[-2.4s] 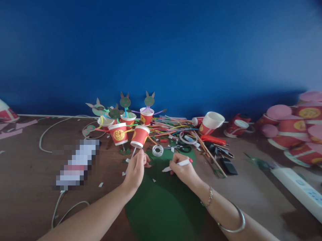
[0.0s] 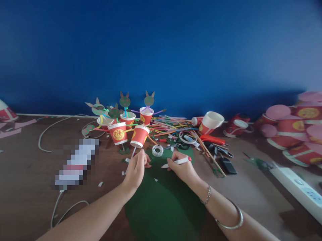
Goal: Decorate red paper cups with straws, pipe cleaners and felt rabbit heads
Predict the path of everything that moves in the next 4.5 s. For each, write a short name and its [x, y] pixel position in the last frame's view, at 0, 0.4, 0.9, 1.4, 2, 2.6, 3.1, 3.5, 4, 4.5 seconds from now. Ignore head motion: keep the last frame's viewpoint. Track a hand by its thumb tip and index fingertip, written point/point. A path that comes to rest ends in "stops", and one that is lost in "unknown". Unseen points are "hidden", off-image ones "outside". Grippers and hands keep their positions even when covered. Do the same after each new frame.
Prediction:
right hand: [168, 160]/[173, 165] [169, 160]/[174, 165] [169, 160]/[173, 165] [169, 160]/[174, 165] [169, 160]/[173, 165] [172, 154]/[177, 162] [164, 160]/[170, 166] stops

